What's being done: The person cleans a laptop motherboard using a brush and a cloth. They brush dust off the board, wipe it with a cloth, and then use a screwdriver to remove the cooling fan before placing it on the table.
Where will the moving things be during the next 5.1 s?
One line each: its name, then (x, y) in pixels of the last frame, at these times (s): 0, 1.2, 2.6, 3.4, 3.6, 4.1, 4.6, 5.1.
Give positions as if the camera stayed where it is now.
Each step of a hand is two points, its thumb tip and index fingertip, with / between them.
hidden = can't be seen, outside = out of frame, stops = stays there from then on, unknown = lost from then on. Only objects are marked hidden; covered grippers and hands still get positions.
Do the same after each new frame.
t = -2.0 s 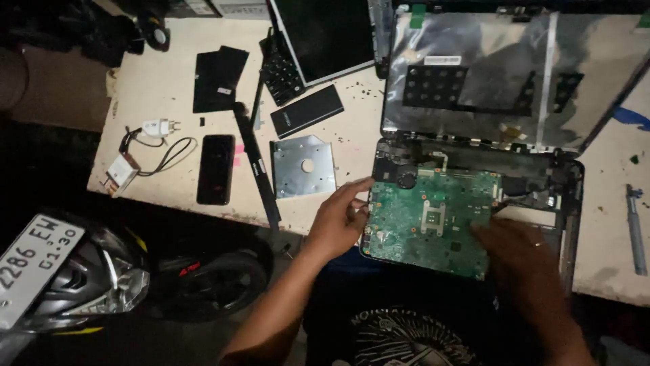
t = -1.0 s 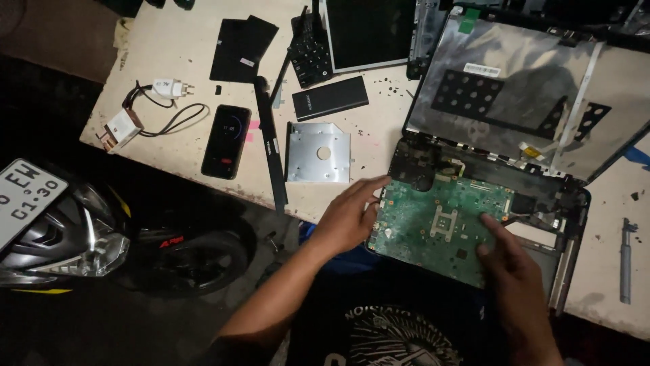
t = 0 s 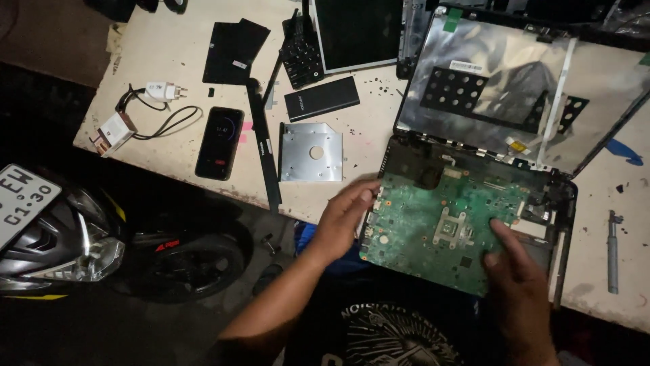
green laptop motherboard: (443, 225) (428, 222) (445, 223) (430, 221) (424, 212) (434, 200) (428, 226) (418, 231)
open black laptop shell with foil-lined lid: (508, 112) (508, 112) (499, 108) (540, 119) stops
left hand: (368, 193)/(383, 182) (376, 214)/(365, 187) (396, 219)/(386, 189) (385, 211)/(370, 181) (377, 203)/(358, 177) (374, 198)/(349, 162) (350, 236)/(357, 236) (348, 239)/(364, 197)
right hand: (488, 255)/(495, 225) (575, 216)/(609, 191) (586, 86)/(595, 46) (590, 110)/(614, 50) (564, 186)/(550, 153) (527, 218)/(525, 207) (522, 261)/(522, 247) (576, 277)/(642, 230)

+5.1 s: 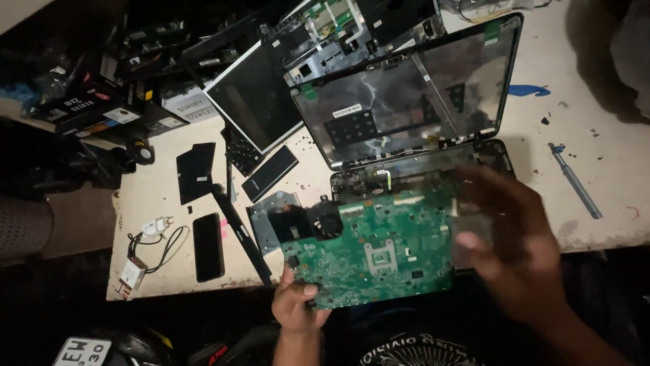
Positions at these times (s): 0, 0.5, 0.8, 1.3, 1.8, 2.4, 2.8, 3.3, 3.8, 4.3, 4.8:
green laptop motherboard: (369, 249) (372, 263) (374, 262) (370, 262) (378, 247) (349, 218) (350, 217) (357, 221) (362, 233) (381, 244) (384, 236)
left hand: (308, 284)/(310, 242) (311, 299)/(308, 255) (313, 302)/(309, 253) (308, 295)/(310, 263) (317, 289)/(313, 275) (327, 255)/(311, 258) (304, 261)/(306, 252) (307, 258)/(306, 216) (303, 274)/(303, 226) (315, 292)/(308, 260) (307, 284)/(305, 228)
right hand: (460, 239)/(483, 176) (435, 226)/(440, 195) (432, 224)/(441, 196) (425, 222)/(434, 192) (438, 205)/(439, 184) outside (584, 317)/(629, 303) (642, 330)/outside (566, 238)/(547, 199) (458, 252)/(445, 223) (469, 260)/(448, 220)

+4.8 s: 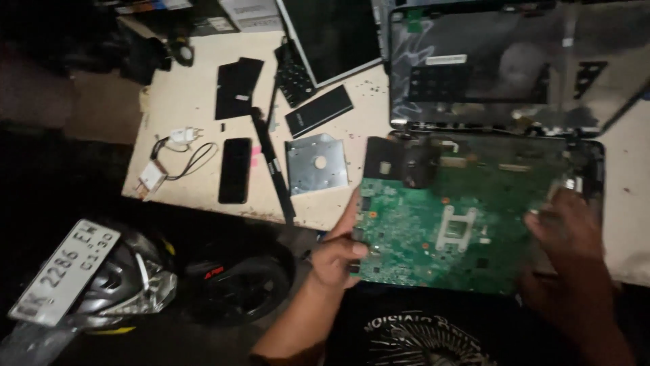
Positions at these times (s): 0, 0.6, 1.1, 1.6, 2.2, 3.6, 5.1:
green laptop motherboard: (450, 219) (340, 161) (329, 181) (358, 167) (398, 174) (409, 178) (345, 145)
blue-handled brush: outside outside outside outside outside outside (513, 217)
left hand: (358, 245)/(365, 186) (295, 193)/(310, 168) (289, 207)/(304, 181) (310, 192)/(333, 165) (344, 193)/(364, 172) (353, 197)/(367, 181) (303, 184)/(318, 157)
right hand: (527, 268)/(528, 221) outside (641, 94)/outside outside outside (640, 151)/(627, 167) (512, 219)/(496, 214)

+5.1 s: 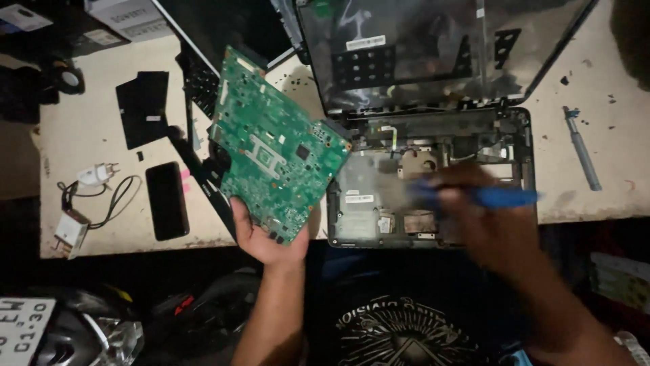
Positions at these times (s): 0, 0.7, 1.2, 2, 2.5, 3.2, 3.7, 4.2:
green laptop motherboard: (272, 149) (243, 159) (260, 165) (325, 153) (362, 167) (343, 175) (344, 192) (358, 189)
blue-handled brush: (447, 192) (357, 177) (448, 159) (394, 240) (370, 243) (554, 129) (461, 215) (485, 253)
left hand: (235, 203)/(247, 168) (206, 214)/(217, 184) (231, 225)/(231, 187) (321, 218)/(318, 193) (343, 233)/(340, 209) (302, 231)/(303, 248) (303, 238)/(307, 242) (328, 223)/(286, 175)
right hand: (446, 195)/(433, 190) (348, 170)/(348, 171) (458, 155)/(457, 152) (378, 272)/(373, 253) (360, 293)/(361, 283) (573, 161)/(576, 130) (419, 244)/(419, 196) (433, 244)/(422, 194)

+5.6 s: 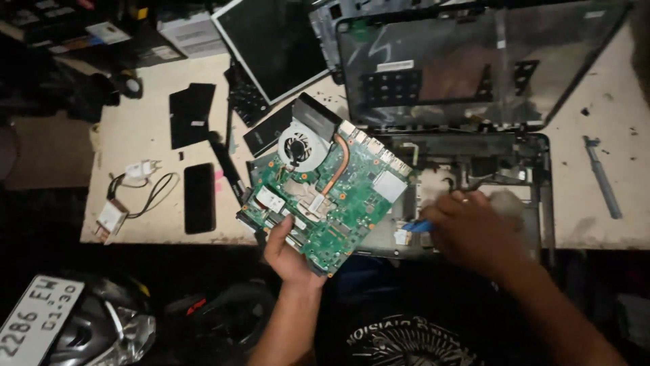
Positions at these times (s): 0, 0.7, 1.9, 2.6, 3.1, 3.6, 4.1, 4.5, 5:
green laptop motherboard: (325, 188) (388, 185) (379, 190) (376, 189) stops
blue-handled brush: (447, 222) (484, 145) (515, 151) stops
gray precision screwdriver: (602, 178) (602, 178) (602, 172) (618, 182) (614, 170) (602, 162) (607, 168) (612, 168) (606, 165)
left hand: (284, 217)/(285, 187) (344, 204)/(345, 193) (338, 211)/(345, 207) (336, 213)/(347, 213) (347, 211)/(347, 200) (343, 211)/(345, 199) (340, 218)/(344, 212) (340, 217)/(343, 209) (340, 222)/(343, 215)
right hand: (434, 235)/(428, 219) (507, 164)/(483, 124) (613, 184)/(609, 189) (613, 200)/(628, 184) (594, 161)/(603, 163) (601, 165)/(597, 159) (589, 169)/(593, 154) (592, 165)/(587, 157) (594, 168)/(591, 155)

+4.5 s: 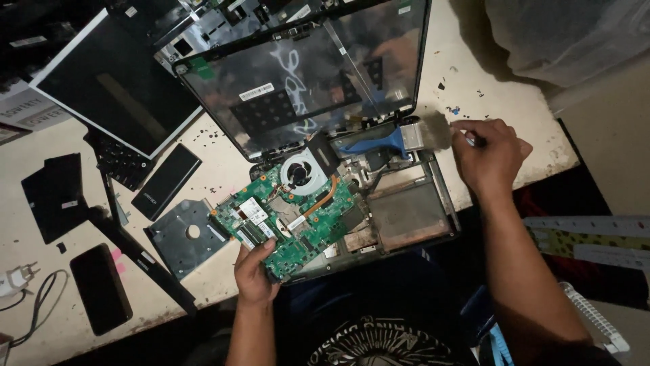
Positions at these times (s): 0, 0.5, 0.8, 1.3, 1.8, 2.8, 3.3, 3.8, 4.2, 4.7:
green laptop motherboard: (289, 208) (290, 207) (290, 208) (290, 208) (290, 207) (291, 208) (293, 207) (297, 209) (296, 208) (308, 209)
gray precision screwdriver: (469, 136) (465, 134) (463, 132) (474, 146) (475, 141) (463, 139) (468, 161) (482, 155) (346, 217) (292, 231)
left hand: (267, 249)/(268, 239) (269, 253)/(270, 245) (267, 244)/(266, 228) (266, 250)/(269, 245) (271, 252)/(271, 245) (270, 245)/(268, 229) (267, 245)/(269, 236) (269, 237)/(271, 228) (268, 249)/(271, 238) (277, 249)/(282, 240)
right hand: (456, 136)/(451, 129) (459, 137)/(454, 127) (463, 136)/(452, 130) (467, 148)/(460, 138) (467, 140)/(464, 135) (485, 131)/(476, 121) (482, 148)/(477, 138) (502, 165)/(506, 159) (368, 230)/(359, 213) (333, 244)/(295, 227)

